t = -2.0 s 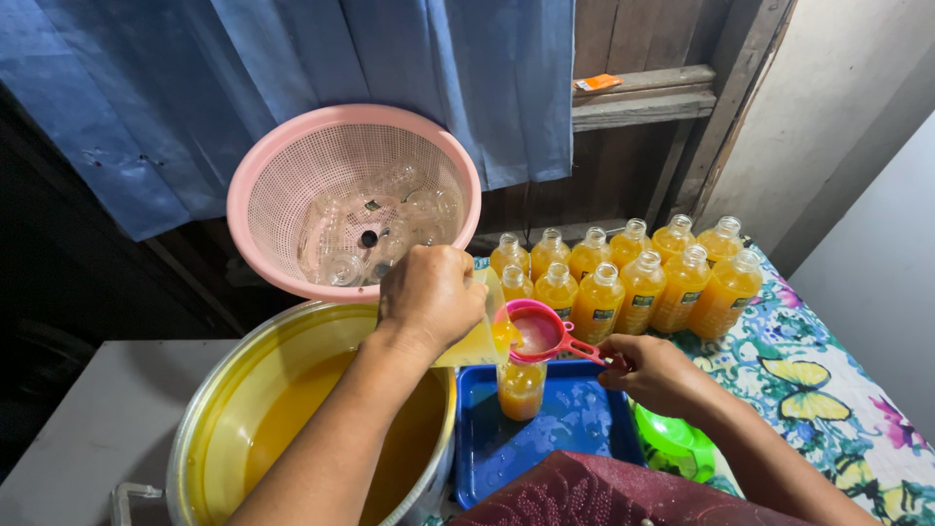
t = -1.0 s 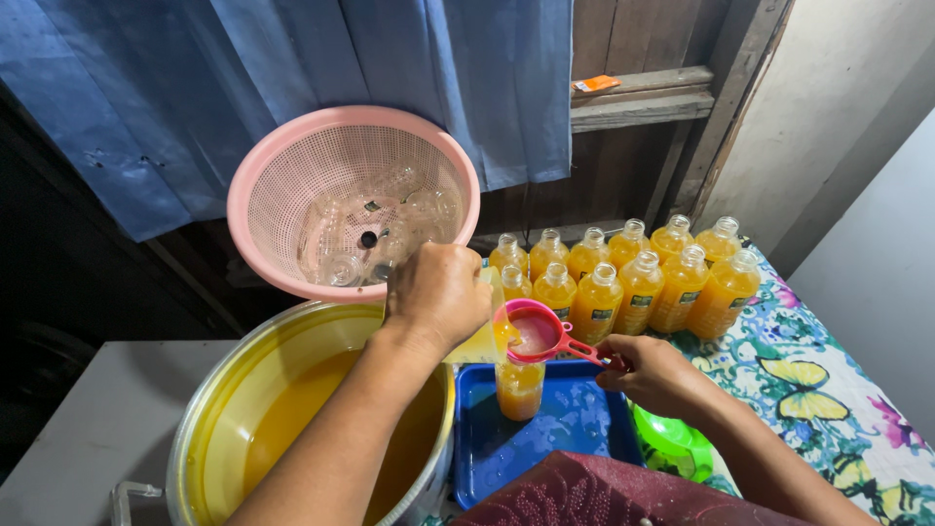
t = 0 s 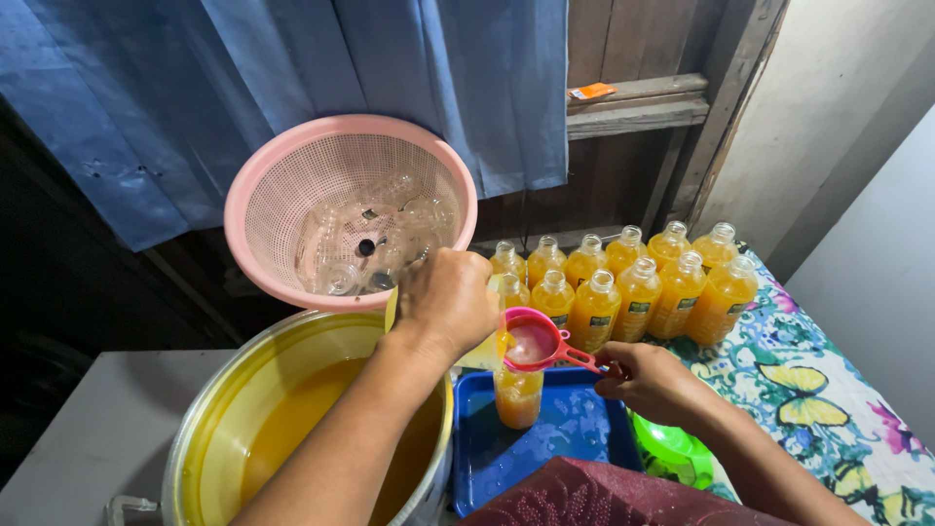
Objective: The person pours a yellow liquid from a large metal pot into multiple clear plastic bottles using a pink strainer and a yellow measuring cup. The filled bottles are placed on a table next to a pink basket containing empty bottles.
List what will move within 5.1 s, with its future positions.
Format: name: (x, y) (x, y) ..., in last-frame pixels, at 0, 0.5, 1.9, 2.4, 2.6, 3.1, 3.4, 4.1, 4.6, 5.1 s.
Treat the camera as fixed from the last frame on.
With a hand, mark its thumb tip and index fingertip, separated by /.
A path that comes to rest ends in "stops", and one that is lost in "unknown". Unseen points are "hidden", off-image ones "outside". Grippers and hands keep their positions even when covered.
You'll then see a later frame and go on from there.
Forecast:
yellow measuring cup: (482, 343) (493, 344) (341, 367) (259, 441) (338, 449) (371, 367) (410, 334) (463, 331) (472, 332) (477, 331)
left hand: (479, 293)/(480, 292) (500, 296)/(495, 294) (331, 342)/(312, 352) (321, 430)/(323, 433) (347, 427)/(338, 431) (347, 340)/(339, 354) (387, 302)/(381, 304) (454, 295)/(447, 292) (471, 296)/(459, 297) (472, 294)/(464, 295)
right hand: (599, 390)/(596, 364) (598, 391)/(595, 364) (462, 439)/(434, 415) (458, 456)/(432, 437) (461, 460)/(433, 438) (516, 362)/(506, 330) (592, 395)/(591, 344) (592, 387)/(588, 361) stops

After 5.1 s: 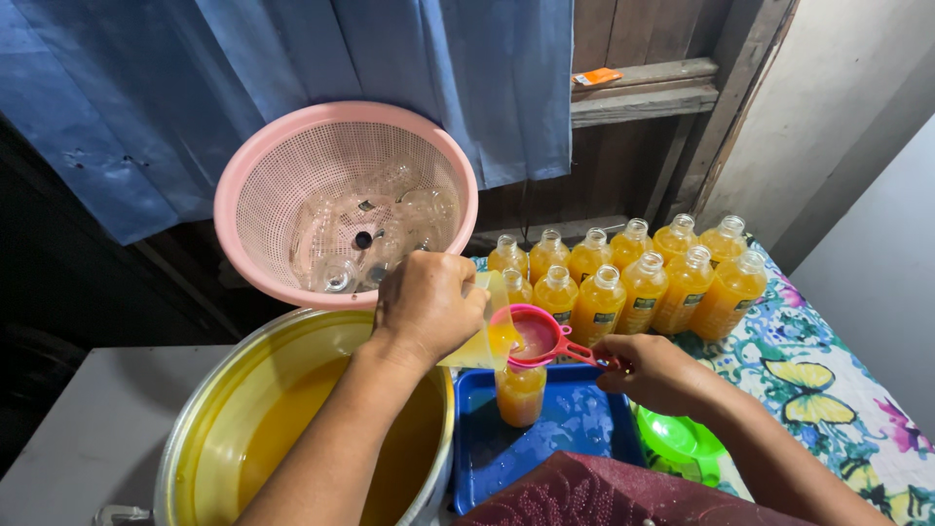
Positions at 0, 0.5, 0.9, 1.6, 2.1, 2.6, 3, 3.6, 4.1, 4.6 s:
yellow measuring cup: (482, 329) (484, 329) (460, 322) (419, 321) (435, 320) (447, 321) (480, 306) (546, 297) (560, 298) (533, 301)
small red-pink strainer with handle: (539, 339) (538, 339) (536, 342) (606, 333) (576, 441) (526, 466) stops
pink funnel: (527, 329) (527, 329) (530, 334) (591, 342) (566, 436) (555, 432) stops
clear plastic bottle: (520, 394) (520, 394) (520, 394) (520, 394) (520, 394) (512, 391) (544, 353) (666, 324) (651, 338) (649, 341)
left hand: (478, 290)/(469, 292) (481, 288)/(470, 292) (448, 282)/(430, 283) (388, 287)/(382, 302) (402, 286)/(401, 302) (415, 287)/(410, 300) (445, 272)/(442, 288) (512, 264)/(506, 282) (526, 269)/(518, 286) (500, 272)/(493, 291)
right hand: (601, 384)/(596, 356) (602, 385)/(596, 357) (570, 361)/(572, 338) (619, 324)/(606, 315) (586, 418)/(582, 403) (508, 382)/(505, 348) (548, 314)/(556, 293) (659, 296)/(666, 269) (659, 319)/(644, 295) (668, 318)/(647, 307)

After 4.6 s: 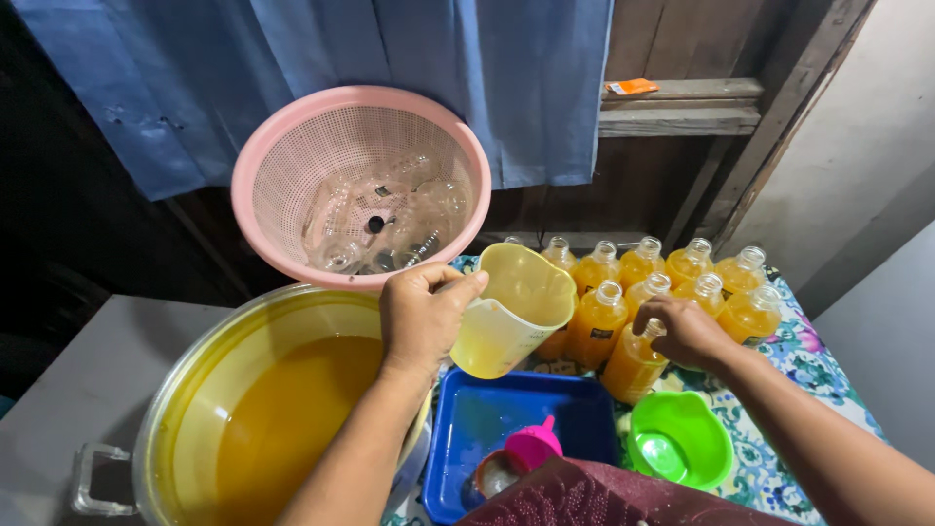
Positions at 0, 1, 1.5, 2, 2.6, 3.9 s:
yellow measuring cup: (511, 310) (453, 310) (364, 315) (270, 306) (261, 301) (261, 302)
clear plastic bottle: (636, 364) (619, 361) stops
left hand: (482, 276)/(473, 295) (423, 278)/(418, 291) (326, 287)/(328, 294) (232, 284)/(233, 307) (225, 283)/(226, 304) (224, 283)/(223, 305)
right hand: (659, 343)/(639, 330) (648, 339)/(622, 320) (477, 280)/(471, 265) (396, 269)/(388, 263) (380, 260)/(396, 248) (421, 196)/(424, 190)

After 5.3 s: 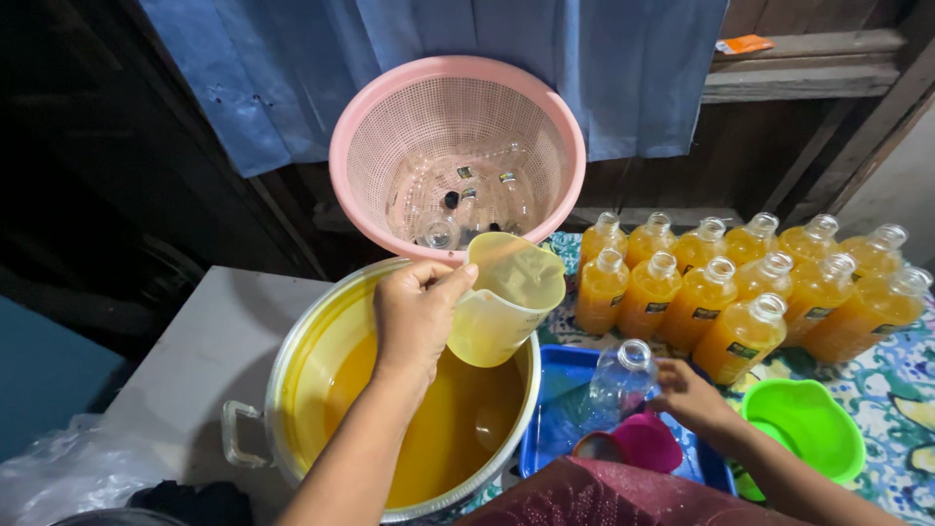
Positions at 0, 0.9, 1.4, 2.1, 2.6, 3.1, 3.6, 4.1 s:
yellow measuring cup: (505, 298) (546, 287) (546, 289) (546, 279) (544, 275) (491, 280) (392, 337) (367, 359)
small red-pink strainer with handle: (599, 450) (599, 450) (599, 450) (602, 421) (661, 318) (662, 333) stops
pink funnel: (646, 443) (682, 306) (652, 323) stops
left hand: (471, 270)/(469, 288) (514, 254)/(511, 271) (516, 257)/(513, 273) (515, 246)/(513, 256) (509, 242)/(506, 260) (456, 252)/(457, 265) (378, 317)/(364, 331) (401, 364)/(391, 367)
right hand: (648, 404)/(652, 360) (712, 309)/(713, 293) (720, 310)/(707, 315) (660, 448)/(643, 427) (721, 357)/(713, 335) (641, 319)/(638, 286) (468, 393)/(486, 393) (469, 389)/(485, 389)

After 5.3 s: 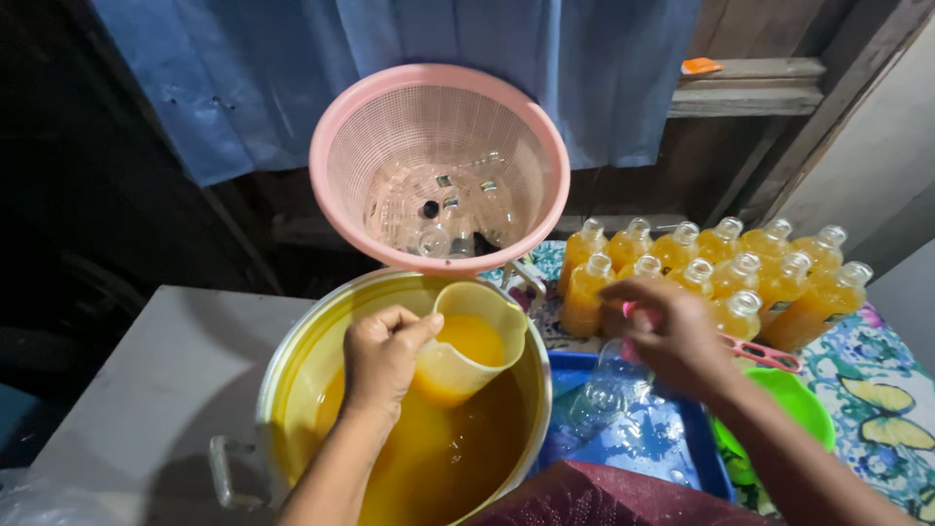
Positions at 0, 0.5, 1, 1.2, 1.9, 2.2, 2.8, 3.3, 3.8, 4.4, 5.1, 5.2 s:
yellow measuring cup: (467, 342) (557, 305) (589, 304) (594, 307) (613, 311) (623, 309) stops
left hand: (436, 320)/(425, 344) (527, 271)/(518, 290) (569, 267)/(556, 285) (583, 269)/(564, 280) (615, 271)/(594, 279) (624, 271)/(600, 279) (630, 268)/(606, 275) stops
right hand: (612, 324)/(605, 300) (724, 340)/(716, 345) (723, 338)/(712, 345) (721, 341)/(713, 351) (722, 342)/(715, 352) stops

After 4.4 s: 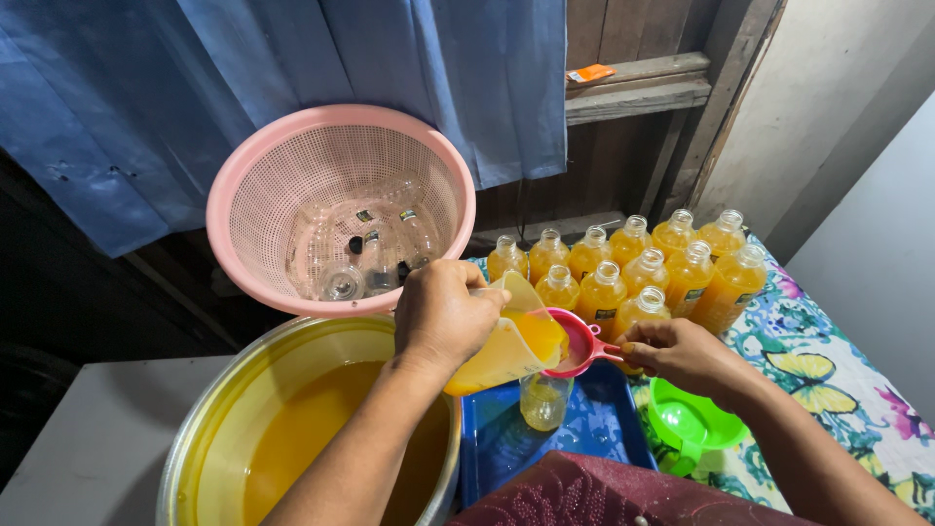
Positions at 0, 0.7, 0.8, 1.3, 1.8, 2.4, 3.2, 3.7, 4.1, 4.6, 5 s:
yellow measuring cup: (504, 336) (502, 335) (502, 334) (499, 335) (491, 337) (492, 343) (532, 350) (549, 352) (565, 355) stops
small red-pink strainer with handle: (577, 345) (575, 347) (575, 346) (572, 345) (570, 346) (579, 349) (617, 354) (626, 356) stops
pink funnel: (570, 338) (570, 338) (570, 338) (570, 338) (560, 337) (569, 343) (606, 346) (615, 347) stops
left hand: (506, 293)/(483, 302) (504, 293)/(481, 300) (503, 293)/(482, 300) (500, 292)/(479, 300) (491, 293)/(470, 301) (490, 298)/(469, 305) (531, 305)/(507, 312) (551, 304)/(527, 308) (568, 304)/(543, 307) stops
right hand: (626, 349)/(624, 363) (626, 351)/(626, 365) (626, 351)/(625, 365) (621, 348)/(619, 360) (564, 330)/(561, 329) (569, 348)/(556, 348) (633, 334)/(631, 336) (695, 398)/(683, 398) (693, 389)/(680, 393) (694, 377)/(671, 384) (690, 375)/(673, 386)

